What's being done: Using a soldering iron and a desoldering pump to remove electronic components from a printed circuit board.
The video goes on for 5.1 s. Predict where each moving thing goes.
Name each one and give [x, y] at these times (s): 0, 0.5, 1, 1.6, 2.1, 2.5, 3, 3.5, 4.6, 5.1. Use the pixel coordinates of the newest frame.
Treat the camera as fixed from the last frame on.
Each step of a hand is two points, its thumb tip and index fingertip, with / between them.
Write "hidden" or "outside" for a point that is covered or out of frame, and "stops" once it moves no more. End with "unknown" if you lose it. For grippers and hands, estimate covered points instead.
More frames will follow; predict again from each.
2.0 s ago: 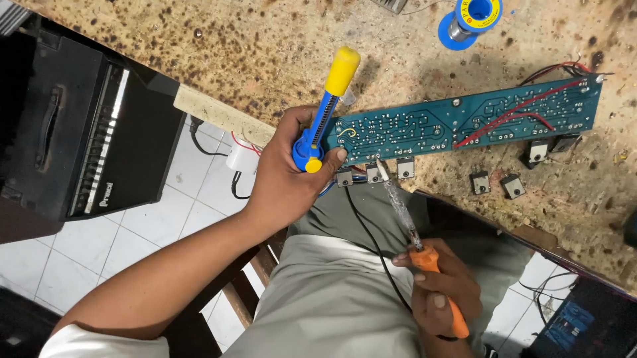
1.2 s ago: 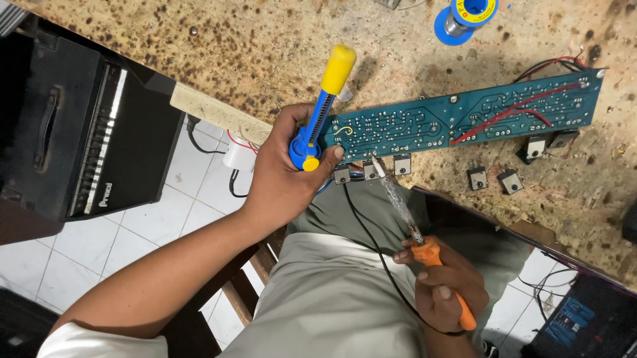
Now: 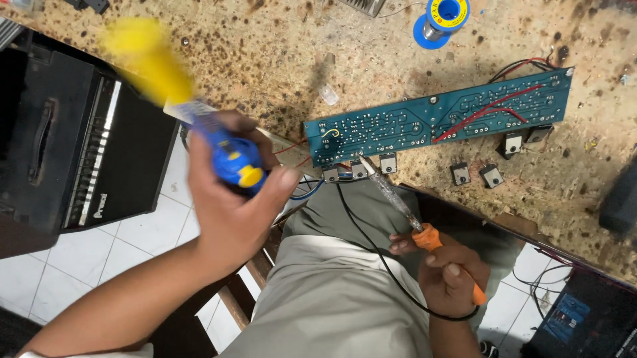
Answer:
blue and yellow desoldering pump: [221, 149] [197, 134] [225, 132] [269, 205] [146, 233] [337, 300] [363, 314] [296, 212] [297, 130] [299, 133]
orange-handled soldering iron: [420, 229] [420, 228] [422, 229] [419, 230] [479, 270] [458, 275] [370, 277] [444, 175] [408, 145] [407, 243]
long green circuit board: [438, 117] [438, 117] [438, 117] [450, 116] [438, 107] [438, 107] [438, 107] [438, 107] [446, 103] [445, 102]
left hand: [290, 169]/[247, 129] [180, 189]/[222, 111] [242, 183]/[252, 112] [310, 239]/[294, 176] [257, 256]/[202, 207] [321, 322]/[334, 284] [367, 318]/[358, 314] [317, 223]/[309, 211] [327, 126]/[322, 135] [334, 130]/[308, 139]
right hand: [448, 267]/[428, 263] [451, 264]/[431, 263] [452, 266]/[432, 264] [446, 269]/[426, 265] [501, 336]/[479, 311] outside/[464, 334] outside/[375, 336] [400, 228]/[415, 219] [359, 179]/[382, 180] [422, 287]/[406, 277]

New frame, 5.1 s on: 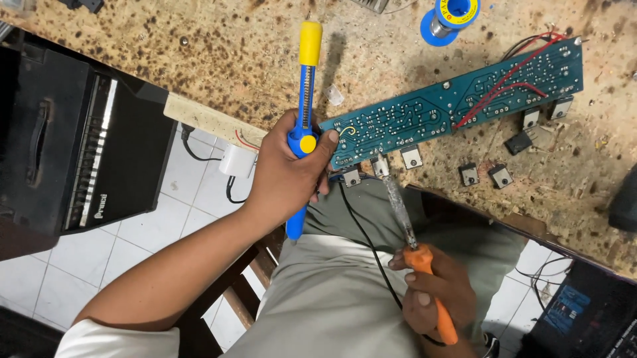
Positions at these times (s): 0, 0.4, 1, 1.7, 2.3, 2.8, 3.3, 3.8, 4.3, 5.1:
blue and yellow desoldering pump: [303, 136] [303, 136] [302, 136] [302, 135] [187, 156] [205, 140] [243, 183] [252, 176] [334, 278] [369, 304]
orange-handled soldering iron: [413, 246] [411, 243] [419, 241] [436, 231] [440, 226] [435, 232] [434, 232] [436, 239] [613, 277] [408, 253]
long green circuit board: [452, 103] [452, 103] [451, 103] [451, 103] [467, 110] [467, 110] [467, 110] [476, 113] [450, 102] [450, 102]
left hand: [338, 133]/[312, 142] [339, 132]/[312, 143] [337, 132]/[313, 141] [338, 131]/[314, 140] [244, 160]/[222, 135] [201, 184]/[232, 113] [266, 252]/[274, 147] [306, 209]/[300, 145] [322, 310]/[331, 262] [366, 300]/[365, 298]
right hand: [429, 291]/[412, 280] [426, 287]/[409, 279] [439, 285]/[420, 280] [463, 272]/[447, 272] [472, 262]/[455, 264] [460, 274]/[444, 269] [458, 274]/[441, 270] [463, 280]/[445, 275] outside/[592, 335] [418, 305]/[401, 261]

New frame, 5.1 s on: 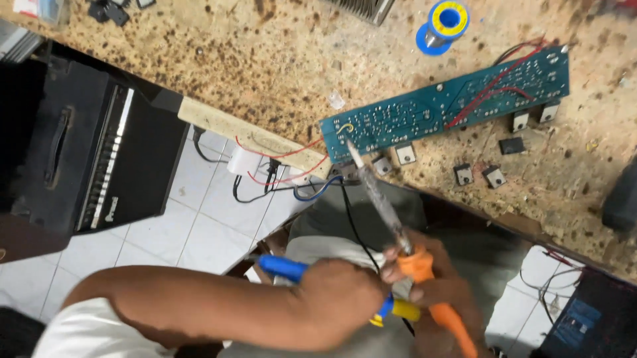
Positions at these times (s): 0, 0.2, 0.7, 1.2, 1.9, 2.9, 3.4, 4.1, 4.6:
blue and yellow desoldering pump: [370, 302] [343, 278] [311, 140] [310, 129] [308, 126] [227, 140] [195, 109] [211, 123] [214, 95]
orange-handled soldering iron: [407, 250] [468, 247] [407, 238] [403, 234] [394, 239] [394, 232] [396, 233] [412, 205] [392, 236]
left hand: [367, 298]/[367, 296] [326, 289]/[349, 264] [333, 144]/[323, 122] [338, 136]/[328, 124] [339, 136]/[324, 125] [297, 153]/[257, 126] [174, 148]/[217, 93] [164, 133]/[238, 105] [232, 97]/[228, 80]
right hand: [417, 298]/[401, 258] [472, 302]/[474, 283] [429, 279]/[410, 268] [427, 272]/[408, 270] [414, 280]/[396, 283] [415, 268]/[396, 267] [415, 274]/[398, 271] [375, 231]/[392, 246] [409, 279]/[389, 272]

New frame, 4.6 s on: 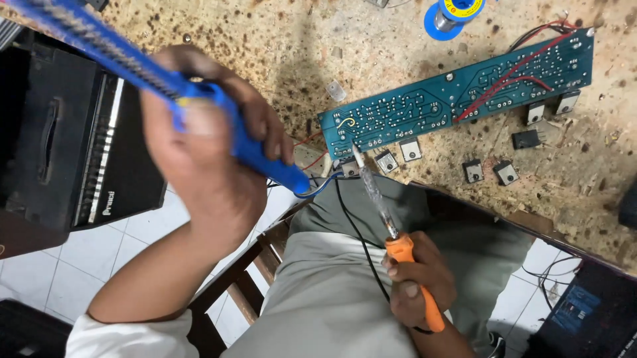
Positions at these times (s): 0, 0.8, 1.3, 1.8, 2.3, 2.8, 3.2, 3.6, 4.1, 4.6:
blue and yellow desoldering pump: [189, 97] [305, 113] [269, 104] [210, 70] [236, 104] [176, 145] [331, 270] [341, 296] [354, 288] [295, 155]
orange-handled soldering iron: [395, 238] [382, 242] [386, 239] [387, 238] [388, 242] [396, 259] [560, 258] [455, 276] [418, 245] [400, 237]
left hand: [208, 103]/[208, 78] [336, 124]/[315, 116] [317, 105]/[285, 104] [174, 102]/[234, 41] [243, 159]/[269, 81] [205, 201]/[204, 112] [328, 299]/[348, 234] [318, 286]/[339, 271] [344, 305]/[354, 267] [320, 156]/[309, 131]
right hand: [413, 285]/[392, 275] [389, 288]/[376, 276] [399, 283]/[383, 276] [400, 282]/[383, 275] [399, 287]/[384, 279] [415, 311]/[394, 297] [546, 341]/[532, 308] [470, 347]/[468, 346] [422, 305]/[416, 295] [421, 285]/[405, 267]

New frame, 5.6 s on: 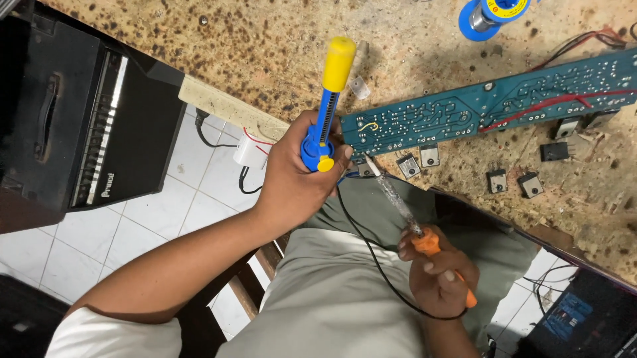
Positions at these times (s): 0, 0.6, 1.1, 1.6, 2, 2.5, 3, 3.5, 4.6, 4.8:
blue and yellow desoldering pump: [320, 141] [321, 143] [322, 143] [324, 142] [323, 141] [323, 140] [323, 140] [317, 137] [317, 129] [317, 128]
orange-handled soldering iron: [419, 233] [415, 226] [410, 233] [391, 236] [405, 232] [420, 224] [425, 219] [394, 244] [368, 250] [382, 249]
left hand: [351, 149]/[339, 134] [352, 151]/[337, 140] [352, 152]/[337, 141] [354, 152]/[337, 143] [353, 152]/[338, 142] [353, 152]/[338, 142] [354, 152]/[338, 141] [353, 142]/[342, 132] [352, 136]/[341, 119] [351, 136]/[339, 118]
right hand: [445, 272]/[427, 271] [444, 258]/[425, 262] [434, 273]/[415, 269] [400, 283]/[381, 267] [424, 269]/[408, 270] [446, 258]/[431, 263] [453, 253]/[440, 256] [396, 287]/[384, 270] [369, 289]/[360, 290] [377, 294]/[374, 295]

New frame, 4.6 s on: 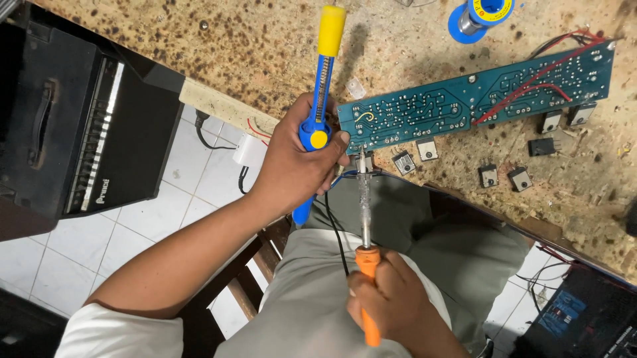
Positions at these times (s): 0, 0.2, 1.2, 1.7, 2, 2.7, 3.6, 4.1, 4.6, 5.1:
blue and yellow desoldering pump: [316, 127] [315, 126] [309, 129] [193, 161] [224, 204] [253, 209] [322, 235] [356, 303] [375, 292] [286, 185]
orange-handled soldering iron: [366, 246] [380, 244] [415, 231] [407, 227] [405, 225] [405, 226] [533, 285] [500, 279] [451, 238] [429, 242]
left hand: [349, 134]/[338, 118] [348, 134]/[336, 117] [347, 132]/[335, 125] [201, 128]/[237, 130] [231, 275]/[246, 170] [268, 271]/[277, 174] [344, 272]/[321, 244] [324, 295]/[346, 284] [367, 288]/[374, 276] [316, 185]/[303, 184]
right hand: [368, 284]/[359, 285] [376, 287]/[373, 290] [441, 271]/[426, 278] [432, 264]/[416, 266] [427, 262]/[409, 261] [427, 263]/[408, 261] outside/[515, 333] outside/[508, 350] [480, 320]/[452, 283] [459, 282]/[436, 285]

